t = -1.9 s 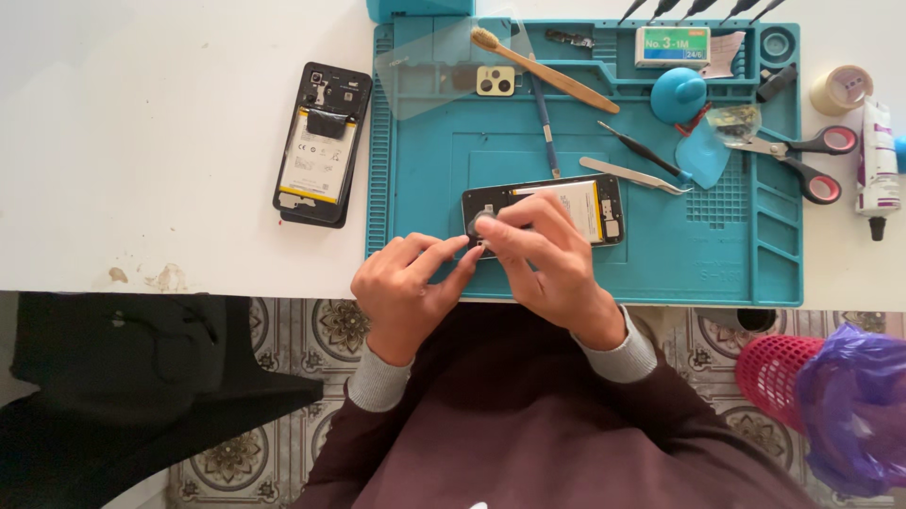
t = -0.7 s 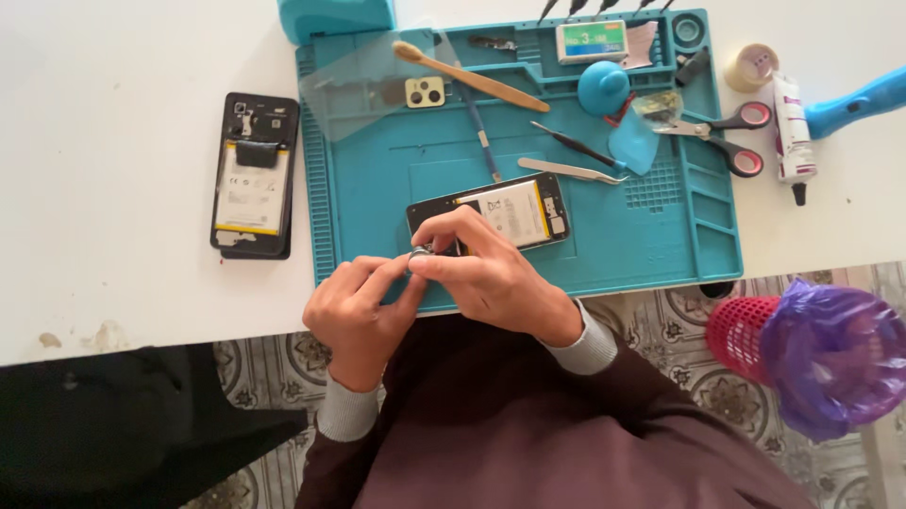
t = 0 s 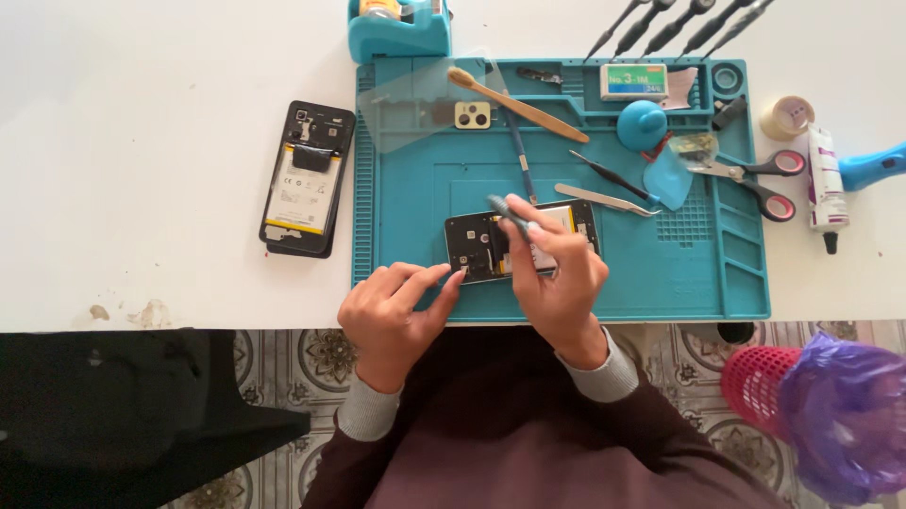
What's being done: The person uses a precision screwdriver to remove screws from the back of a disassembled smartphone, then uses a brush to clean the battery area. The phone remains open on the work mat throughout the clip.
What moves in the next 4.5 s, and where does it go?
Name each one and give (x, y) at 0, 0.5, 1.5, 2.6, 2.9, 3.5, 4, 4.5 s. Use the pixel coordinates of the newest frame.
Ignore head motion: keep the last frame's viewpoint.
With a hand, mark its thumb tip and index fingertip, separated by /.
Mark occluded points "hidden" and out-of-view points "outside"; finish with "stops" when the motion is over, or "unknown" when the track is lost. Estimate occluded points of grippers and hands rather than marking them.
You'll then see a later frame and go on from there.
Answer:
grey precision screwdriver: (515, 219) (492, 222) (477, 222) (451, 263) (453, 258) (455, 257) (456, 256) (458, 250)
left hand: (455, 271)/(443, 267) (448, 270)/(433, 268) (444, 260)/(417, 239) (408, 248)/(399, 243) (408, 245)/(399, 240) (411, 244)/(402, 239) (413, 245)/(404, 237) (416, 240)/(408, 234)
right hand: (505, 225)/(534, 231) (485, 228)/(486, 213) (487, 233)/(493, 223) (458, 266)/(469, 255) (460, 263)/(471, 252) (462, 262)/(473, 248) (464, 262)/(475, 248) (466, 255)/(480, 240)

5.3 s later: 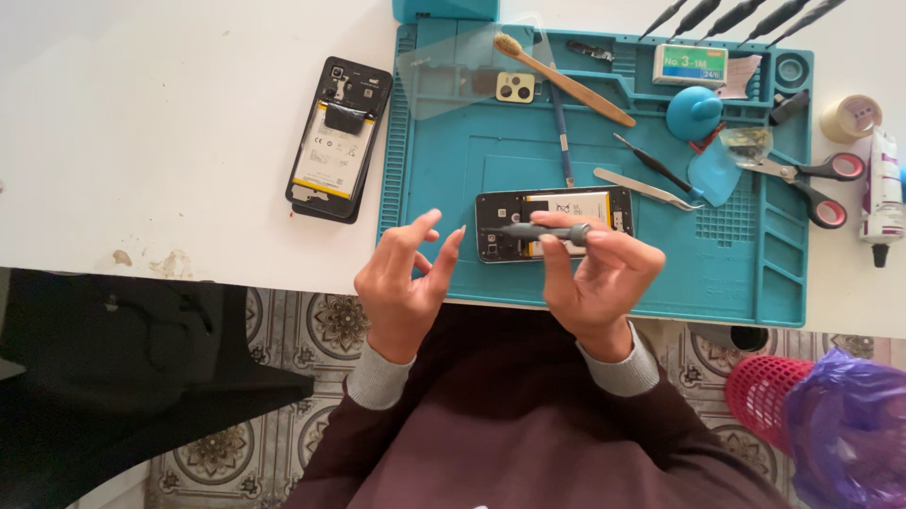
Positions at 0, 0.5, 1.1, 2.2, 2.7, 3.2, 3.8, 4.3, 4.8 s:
grey precision screwdriver: (541, 232) (532, 224) (524, 222) (511, 214) (509, 214) (508, 206) (510, 221) (500, 233) (514, 209)
left hand: (459, 231)/(435, 215) (457, 226)/(446, 229) (457, 226)/(446, 228) (455, 219)/(444, 219) (457, 218)/(447, 218) (452, 213)/(444, 213) (452, 223)/(440, 223) (445, 233)/(434, 235) (447, 241)/(436, 243)
right hand: (542, 237)/(595, 230) (530, 228)/(563, 220) (523, 223)/(550, 214) (501, 224)/(528, 210) (493, 223)/(525, 206) (493, 221)/(526, 205) (487, 238)/(524, 216) (486, 236)/(517, 226) (517, 224)/(551, 222)

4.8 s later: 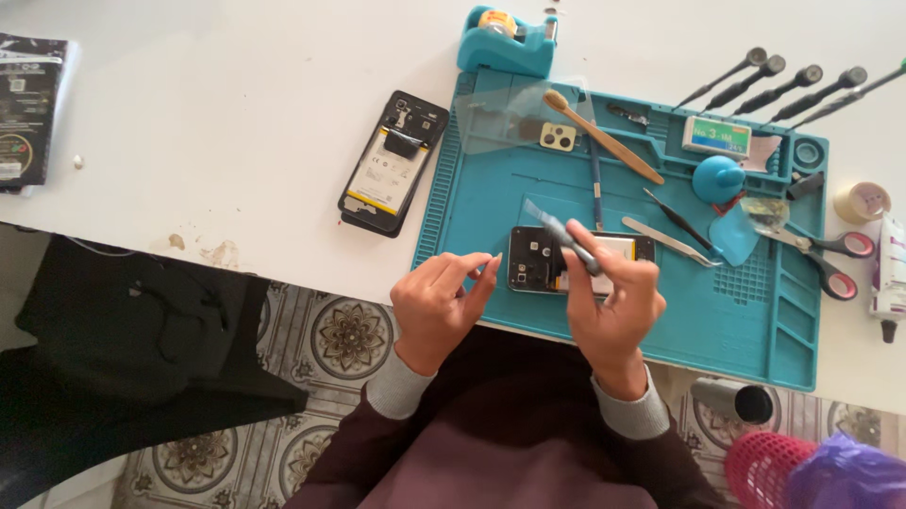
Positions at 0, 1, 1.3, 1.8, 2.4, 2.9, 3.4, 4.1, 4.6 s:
grey precision screwdriver: (563, 236) (562, 220) (552, 219) (536, 264) (547, 263) (559, 258) stops
left hand: (495, 259)/(484, 260) (497, 252)/(487, 252) (498, 249)/(490, 245) (498, 241)/(493, 225) (502, 244)/(489, 238) (508, 247)/(492, 248) (509, 248)/(498, 244) stops
right hand: (564, 251)/(598, 251) (555, 224)/(577, 238) (553, 233)/(580, 240) (540, 271)/(565, 257) (552, 271)/(589, 254) (564, 263)/(606, 250) (567, 262)/(607, 257) (558, 259)/(597, 252) (556, 261)/(592, 255)

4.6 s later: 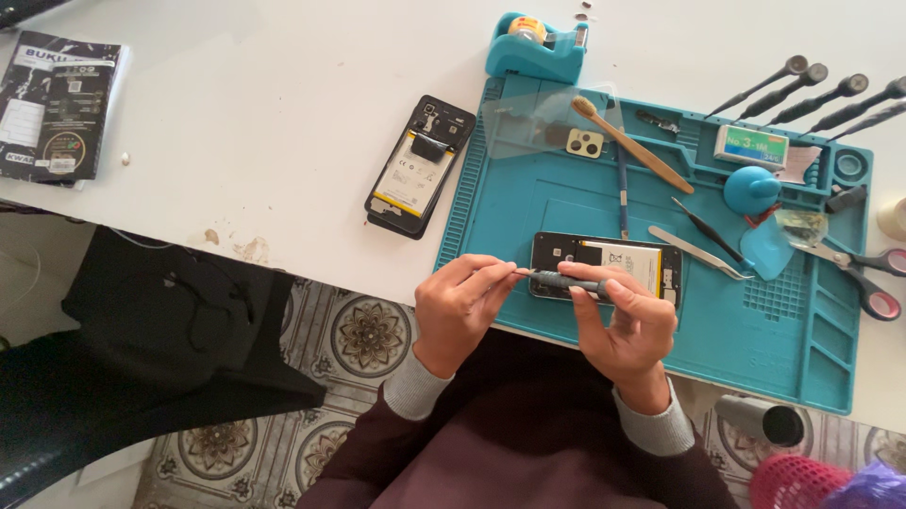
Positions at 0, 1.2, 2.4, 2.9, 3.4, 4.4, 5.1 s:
grey precision screwdriver: (569, 283) (570, 290) (566, 291) (589, 226) (573, 231) (562, 231) (567, 226)
left hand: (516, 272)/(510, 263) (525, 277)/(516, 272) (537, 282)/(520, 262) (528, 251)/(513, 249) (523, 253)/(508, 253) (535, 247)/(521, 246) (536, 251)/(521, 252)
right hand: (573, 289)/(616, 285) (571, 299)/(616, 285) (554, 291)/(579, 292) (580, 237)/(626, 230) (565, 244)/(599, 227) (553, 247)/(577, 222) (558, 236)/(580, 221)

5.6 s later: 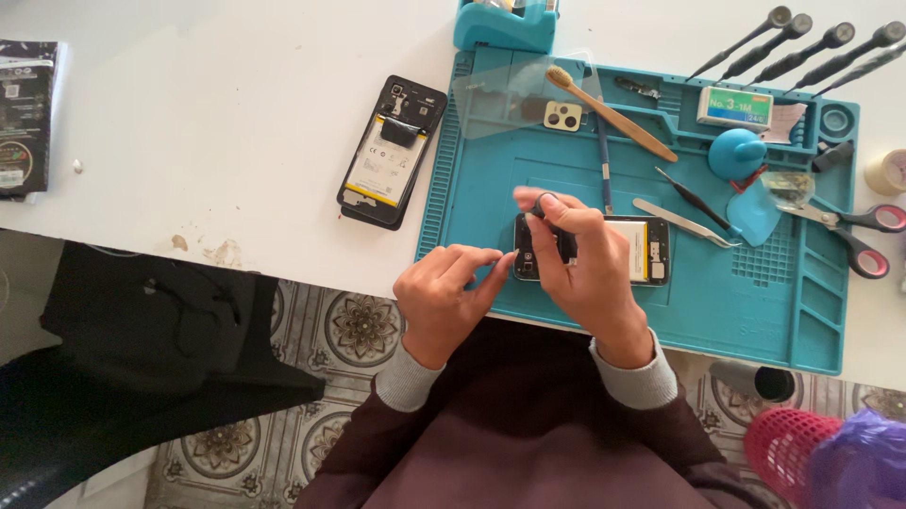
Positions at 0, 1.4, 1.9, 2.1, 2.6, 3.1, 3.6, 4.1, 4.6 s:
grey precision screwdriver: (542, 206) (535, 213) (544, 219) (605, 226) outside (714, 139) (738, 178) (886, 167) (866, 221)
bamboo toothbrush: (612, 116) (612, 116) (612, 116) (612, 116) (612, 116) (611, 121) (598, 214) (707, 214) (696, 246)
left hand: (509, 255)/(494, 257) (512, 252)/(499, 255) (516, 255)/(500, 256) (529, 255)/(512, 260) (597, 244)/(583, 249) (590, 250)/(574, 258) (623, 198)/(609, 209) (638, 216)/(621, 228) (653, 258)/(637, 271)
right hand: (526, 218)/(549, 202) (514, 229)/(542, 202) (526, 226)/(559, 208) (583, 231)/(631, 210) (874, 217)/outside (698, 143)/(711, 110) (742, 183)/(725, 174) (832, 197)/(870, 203) (826, 252)/(868, 252)

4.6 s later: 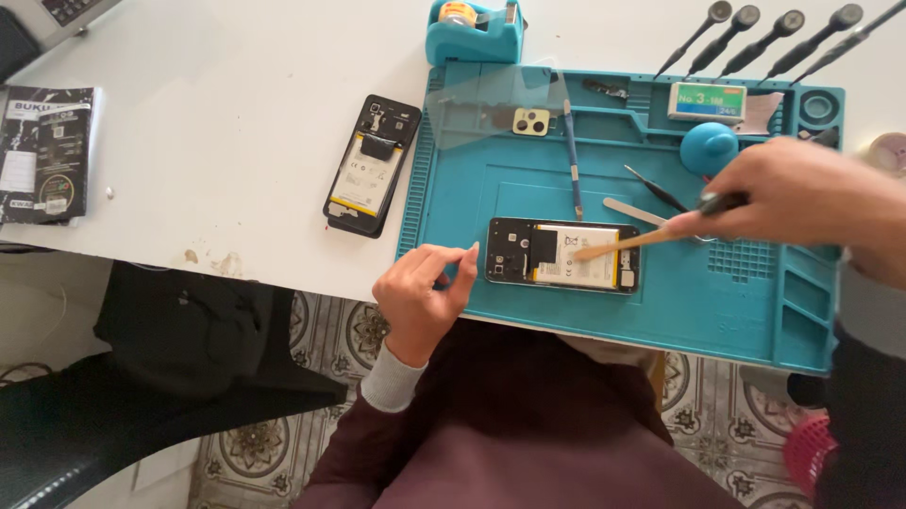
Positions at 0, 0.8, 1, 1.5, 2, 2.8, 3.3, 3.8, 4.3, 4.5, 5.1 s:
grey precision screwdriver: (725, 202) (720, 191) (656, 218) (681, 201) (713, 178) (675, 198) (647, 197) (622, 219) (620, 216) (615, 222) (611, 237)
bamboo toothbrush: (646, 239) (649, 242) (599, 258) (632, 259) (660, 233) (621, 251) (582, 219) (555, 238) (551, 236) (545, 230) (540, 254)
left hand: (474, 247)/(463, 259) (463, 244)/(453, 255) (468, 240)/(458, 253) (464, 245)/(454, 255) (454, 250)/(444, 260) (462, 248)/(454, 260) (469, 246)/(461, 258) (478, 246)/(468, 257) stops
right hand: (687, 236)/(735, 234) (678, 239)/(730, 222) (636, 255)/(678, 232) (660, 241)/(696, 201) (678, 221)/(728, 191) (645, 232)/(683, 198) (616, 216)/(670, 216) (590, 235)/(630, 232) (600, 225)/(627, 224) (583, 226)/(628, 232) (582, 251)/(631, 249)

